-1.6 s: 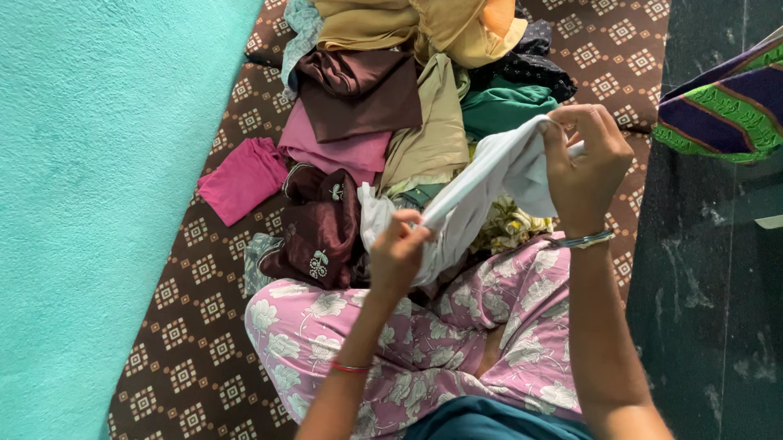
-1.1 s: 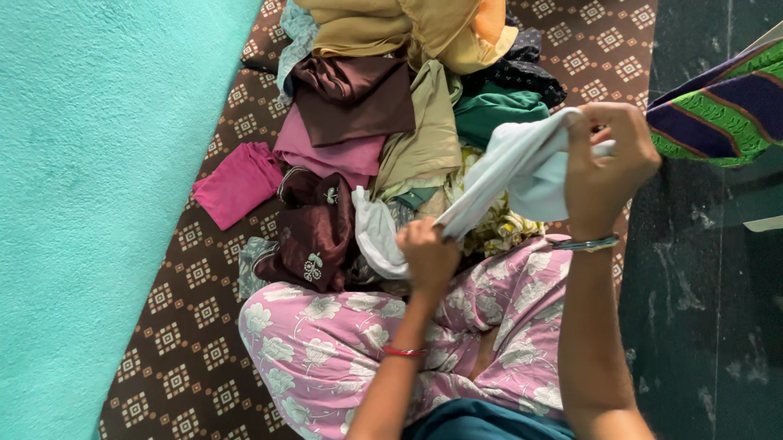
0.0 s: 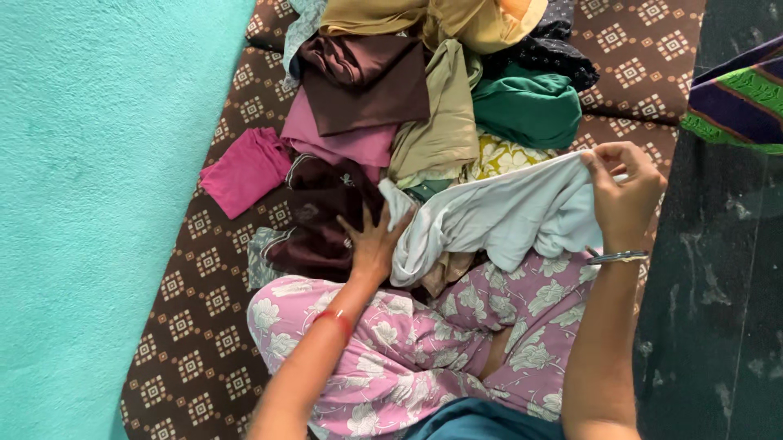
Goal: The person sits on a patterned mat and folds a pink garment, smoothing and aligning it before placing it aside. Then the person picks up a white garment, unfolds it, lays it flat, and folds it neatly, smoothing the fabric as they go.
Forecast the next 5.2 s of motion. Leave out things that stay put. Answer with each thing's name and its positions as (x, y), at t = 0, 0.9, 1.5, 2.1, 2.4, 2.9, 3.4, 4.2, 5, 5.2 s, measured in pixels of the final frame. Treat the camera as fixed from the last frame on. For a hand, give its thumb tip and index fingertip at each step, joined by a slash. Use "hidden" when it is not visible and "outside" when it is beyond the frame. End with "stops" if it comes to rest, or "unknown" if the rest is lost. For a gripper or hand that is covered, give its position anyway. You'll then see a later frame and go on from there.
white leggings: (499, 216) (502, 206) (527, 203) (536, 196) (535, 188) (454, 274) (489, 209) (494, 219) (529, 197) (534, 194)
left hand: (382, 244)/(409, 207) (431, 199)/(431, 169) (456, 205)/(459, 196) (457, 207)/(448, 198) (371, 203)/(374, 202) (230, 341)/(269, 319) (349, 208)/(360, 197) (325, 254)/(322, 248) (473, 211)/(471, 189) (459, 214)/(461, 207)
right hand: (583, 155)/(596, 153) (563, 167)/(567, 155) (615, 151)/(620, 142) (635, 146)/(642, 139) (681, 141)/(696, 134) (674, 153)/(690, 148) (600, 160)/(609, 155) (636, 150)/(643, 146) (636, 144)/(644, 136) (634, 143)/(644, 135)

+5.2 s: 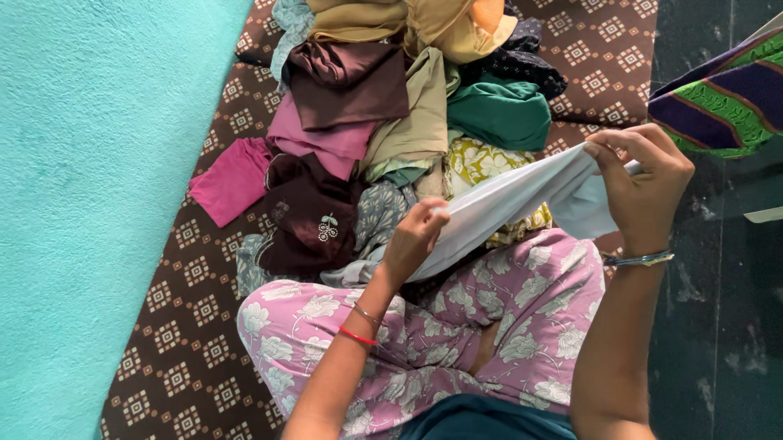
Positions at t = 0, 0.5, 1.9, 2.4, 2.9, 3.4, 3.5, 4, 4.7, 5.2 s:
white leggings: (508, 199) (505, 202) (486, 210) (500, 192) (511, 194) (515, 194) (521, 194) (520, 197) (445, 245) (445, 254)
left hand: (442, 224)/(443, 217) (467, 231)/(461, 219) (372, 226)/(365, 226) (381, 227)/(385, 226) (375, 238)/(374, 236) (364, 215)/(366, 212) (370, 214)/(374, 212) (423, 234)/(414, 229) (434, 217)/(432, 213) (438, 227)/(437, 224)
right hand: (588, 146)/(596, 138) (585, 148)/(590, 139) (640, 140)/(646, 135) (640, 141)/(650, 143) (650, 153)/(657, 149) (670, 144)/(676, 145) (677, 150)/(687, 145) (658, 153)/(662, 147) (451, 232)/(447, 211) (442, 243)/(445, 228)

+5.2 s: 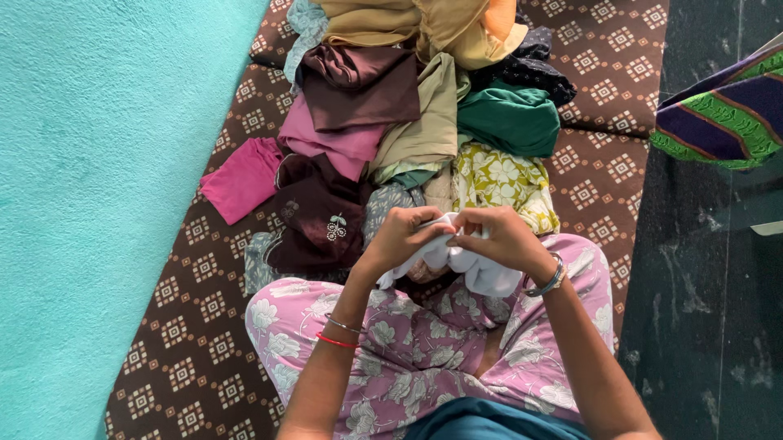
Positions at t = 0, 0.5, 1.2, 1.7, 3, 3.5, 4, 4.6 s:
white leggings: (455, 254) (460, 249) (461, 237) (480, 186) (522, 159) (522, 164) (518, 165) (488, 183)
left hand: (448, 227)/(447, 224) (449, 223)/(445, 227) (453, 219)/(451, 207) (448, 230)/(437, 202) (499, 229)/(472, 214) (489, 225)/(479, 218) (368, 203)/(368, 196) (296, 208)/(286, 205)
right hand: (452, 244)/(455, 229) (461, 226)/(468, 219) (462, 208)/(471, 205) (519, 136)/(531, 138) (587, 96)/(597, 106) (582, 111)/(590, 120) (622, 130)/(634, 135) (597, 150)/(612, 150)

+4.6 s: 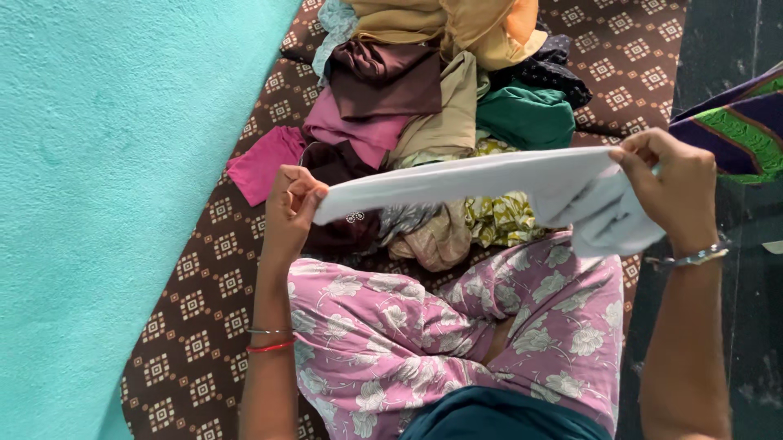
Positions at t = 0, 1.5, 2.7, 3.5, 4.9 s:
white leggings: (508, 175) (481, 202) (474, 168) (491, 237) (483, 219)
left hand: (325, 189)/(316, 185) (399, 208)/(396, 207) (340, 156)/(348, 156) (347, 234)/(358, 236) (333, 269)/(313, 233)
right hand: (612, 149)/(627, 150) (459, 200)/(465, 196) (534, 152)/(539, 151) (540, 207)/(539, 207) (571, 177)/(589, 162)

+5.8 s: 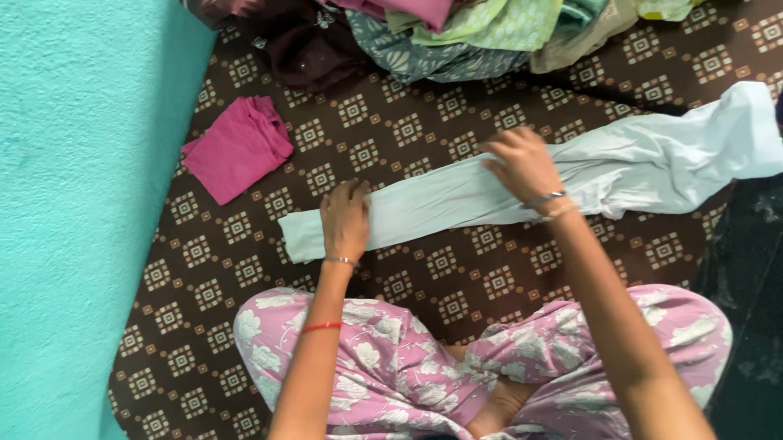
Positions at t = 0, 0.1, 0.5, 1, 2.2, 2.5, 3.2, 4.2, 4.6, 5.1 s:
white leggings: (557, 183) (556, 179) (549, 183) (513, 186) (535, 184) (544, 183) (533, 183) (510, 188) stops
left hand: (369, 204)/(365, 185) (362, 203)/(353, 183) (367, 223)/(354, 213) (354, 193)/(350, 185) (325, 235)/(301, 240) (334, 221)/(324, 219) (319, 240)/(299, 237) (318, 241)/(319, 227) (326, 249)/(321, 227) (317, 249)/(329, 243)
right hand: (489, 165)/(488, 152) (472, 167)/(472, 151) (479, 177)/(483, 167) (483, 143)/(489, 138) (503, 229)/(515, 213) (519, 225)/(513, 212) (547, 230)/(538, 220) (523, 152)/(517, 148) (516, 162)/(511, 140) (514, 155)/(513, 152)

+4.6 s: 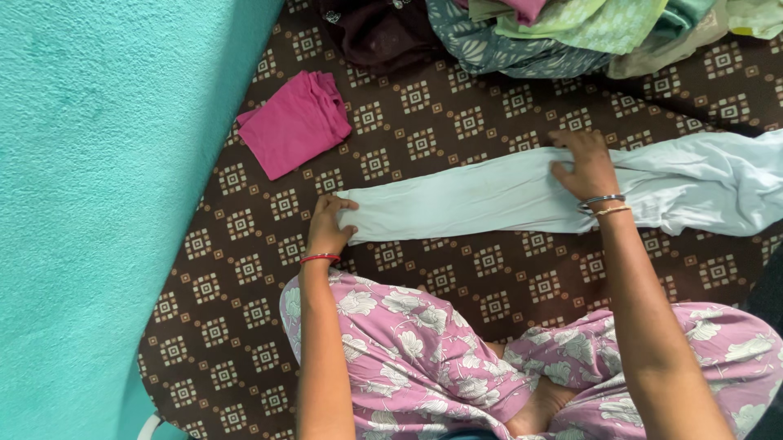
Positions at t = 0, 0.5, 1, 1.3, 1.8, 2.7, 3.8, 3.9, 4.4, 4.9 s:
white leggings: (551, 191) (552, 191) (555, 194) (552, 194) (544, 182) (566, 188) (580, 189) stops
left hand: (356, 232)/(353, 209) (346, 231)/(359, 226) (350, 228)/(357, 207) (351, 230)/(353, 205) (360, 239)/(345, 196) (417, 237)/(420, 220) (412, 220)/(416, 212) (416, 229)/(420, 214) (410, 217)/(413, 215) (410, 216)/(411, 215)
right hand: (556, 165)/(554, 143) (555, 158)/(555, 154) (530, 175)/(527, 159) (530, 175)/(533, 161) (536, 142)/(545, 139) (505, 225)/(504, 215) (513, 217)/(512, 211) (515, 216)/(512, 209) (507, 213)/(509, 212) (511, 206)/(513, 208)

